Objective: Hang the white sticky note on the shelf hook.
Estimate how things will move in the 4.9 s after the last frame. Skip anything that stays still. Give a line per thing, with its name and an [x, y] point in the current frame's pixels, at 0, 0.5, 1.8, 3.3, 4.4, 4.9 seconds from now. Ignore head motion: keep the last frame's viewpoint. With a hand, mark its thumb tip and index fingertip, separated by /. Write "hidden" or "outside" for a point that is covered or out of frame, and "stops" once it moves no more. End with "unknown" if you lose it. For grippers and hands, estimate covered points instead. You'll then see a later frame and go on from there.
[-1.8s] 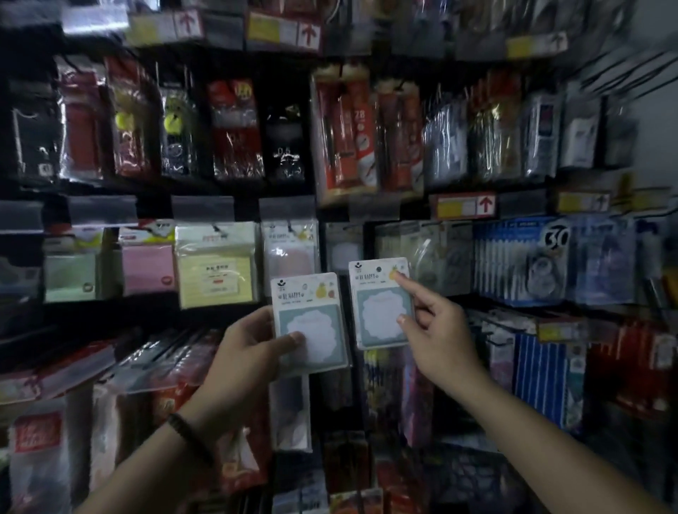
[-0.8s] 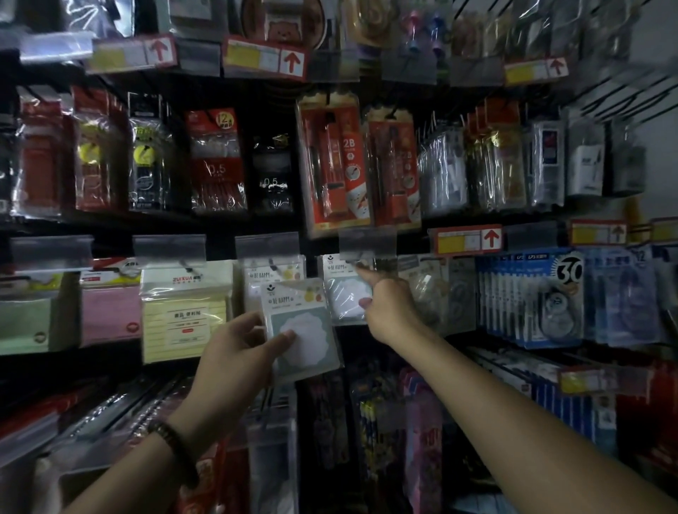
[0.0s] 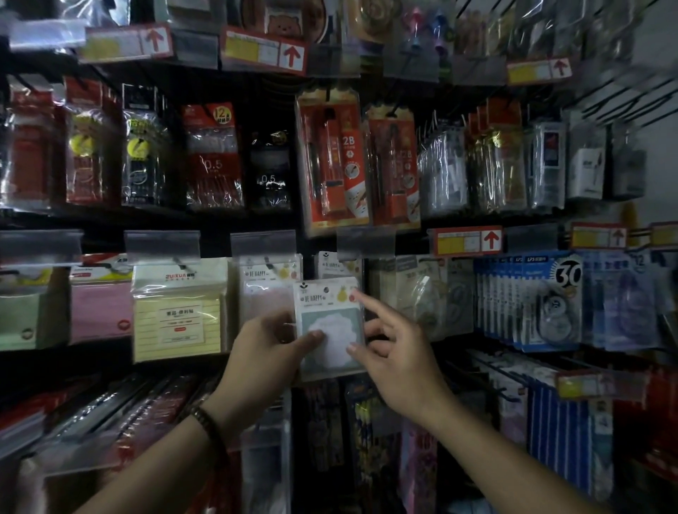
teal cloud sticky note pack: [329, 329] [356, 286] [338, 283] hidden hidden hidden
left hand: [317, 329]/[316, 313] [312, 328]/[315, 327] [282, 422]/[281, 430] outside outside outside
right hand: [352, 341]/[358, 285] [377, 306]/[379, 263] [364, 313]/[355, 290] outside outside outside

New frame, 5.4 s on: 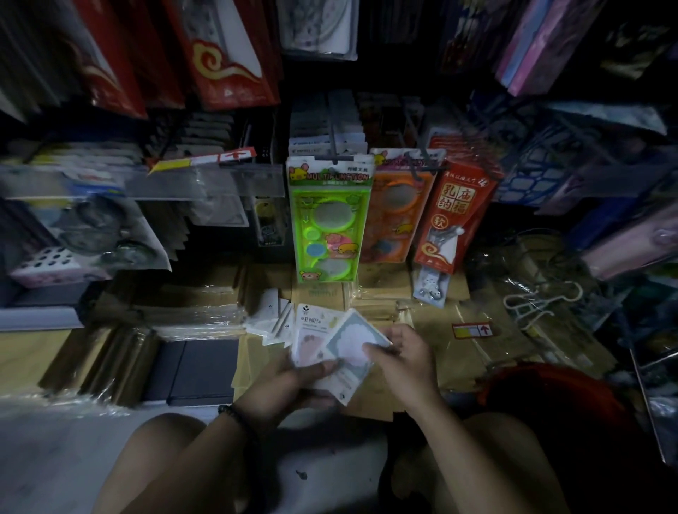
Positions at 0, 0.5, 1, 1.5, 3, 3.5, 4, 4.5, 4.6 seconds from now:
teal cloud sticky note pack: [351, 354] [340, 351] [396, 215] hidden hidden hidden hidden hidden hidden
pink sticky note pack: [311, 335] [295, 322] [290, 161] hidden hidden hidden hidden hidden hidden
left hand: [334, 366]/[334, 354] [324, 356]/[322, 338] [352, 209]/[333, 148] unknown
right hand: [366, 349]/[378, 342] [352, 365]/[365, 337] [439, 227]/[422, 151] unknown

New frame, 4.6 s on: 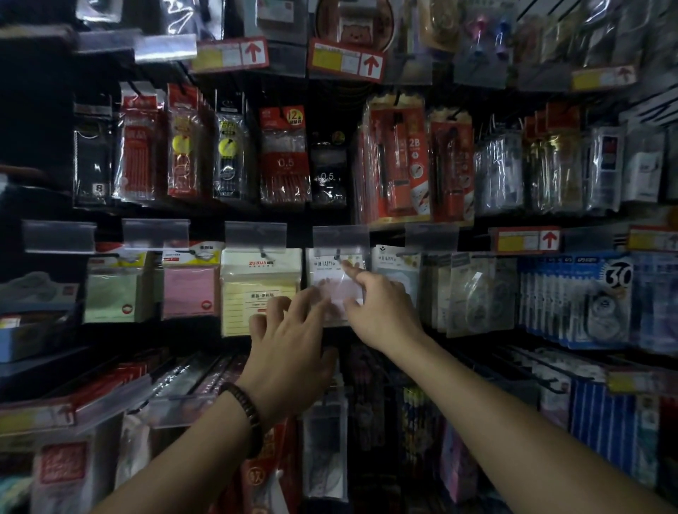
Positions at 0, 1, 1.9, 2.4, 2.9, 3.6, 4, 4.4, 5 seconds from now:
pink sticky note pack: [336, 285] hidden hidden hidden hidden hidden hidden hidden [332, 308]
left hand: [339, 339]/[332, 293] outside outside outside outside outside outside outside outside
right hand: [347, 296]/[348, 253] outside outside outside outside outside outside outside outside

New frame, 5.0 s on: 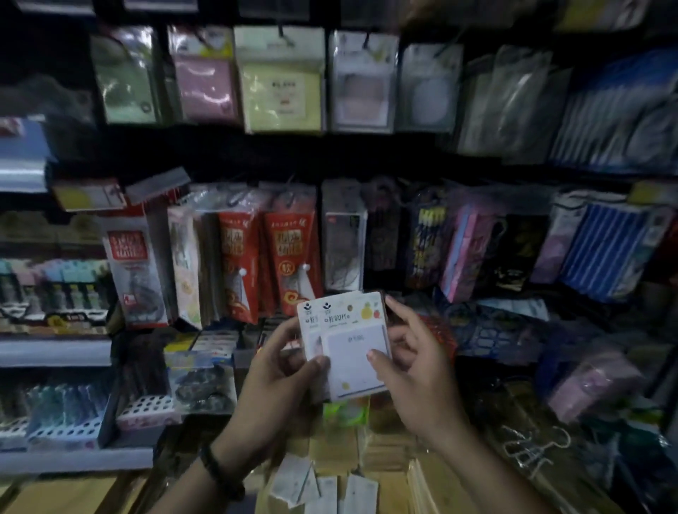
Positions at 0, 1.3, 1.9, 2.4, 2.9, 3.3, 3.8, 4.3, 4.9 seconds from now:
white sticky note pack: [355, 346] [369, 73] [367, 74] [370, 23] hidden hidden hidden hidden hidden
pink sticky note pack: [309, 334] [295, 145] [312, 147] [344, 141] [358, 117] [358, 124] [358, 119] [349, 98] [349, 98]
left hand: [321, 356]/[320, 320] [298, 90]/[286, 39] [310, 96]/[294, 61] [336, 81]/[321, 48] [357, 104]/[351, 30] [350, 120]/[355, 62] [353, 116]/[356, 75] [322, 328]/[315, 328] [266, 506]/[261, 508]
right hand: [371, 350]/[382, 297] [389, 96]/[386, 35] [383, 85]/[382, 33] [376, 107]/[383, 38] [392, 90]/[398, 28] [388, 92]/[390, 39] [385, 93]/[389, 41] [359, 280]/[354, 278] [317, 513]/[318, 491]

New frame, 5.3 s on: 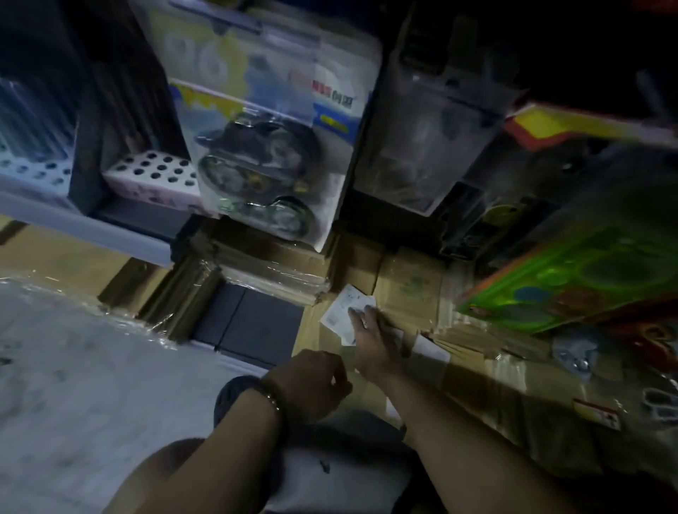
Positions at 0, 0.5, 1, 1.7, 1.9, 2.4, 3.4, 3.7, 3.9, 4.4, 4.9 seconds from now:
pink sticky note pack: [347, 313] [348, 311] [372, 317] [413, 384] [457, 431] outside hidden hidden hidden hidden hidden
white sticky note pack with blue motif: hidden hidden [398, 296] [471, 387] [513, 441] outside hidden hidden hidden hidden hidden
left hand: [350, 378]/[344, 378] [340, 383]/[330, 379] [338, 363]/[331, 356] [408, 393]/[415, 366] [445, 444]/[440, 402] outside unknown
right hand: [353, 349]/[354, 308] [363, 350]/[353, 310] [393, 316]/[389, 310] [456, 431]/[462, 398] [491, 471]/[512, 413] outside unknown

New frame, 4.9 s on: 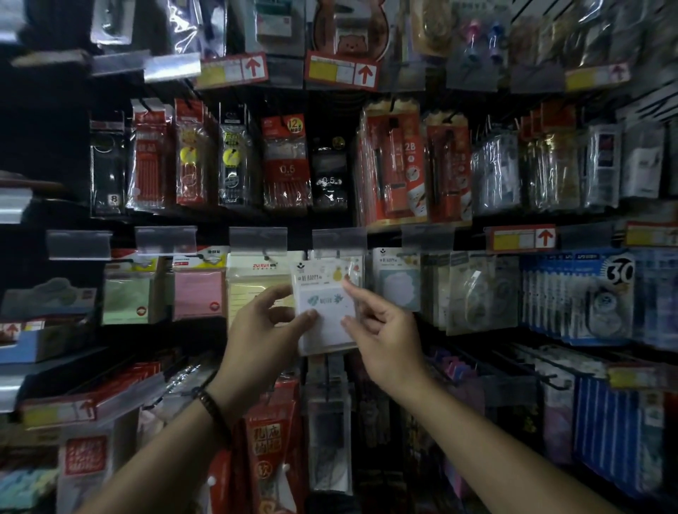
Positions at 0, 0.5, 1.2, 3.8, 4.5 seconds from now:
white sticky note pack with blue motif: [325, 305] [338, 281] [337, 285] hidden hidden
left hand: [311, 309]/[300, 280] [324, 319]/[320, 279] [318, 364]/[322, 353] outside outside
right hand: [348, 318]/[348, 279] [358, 293]/[358, 262] [351, 302]/[357, 265] outside outside

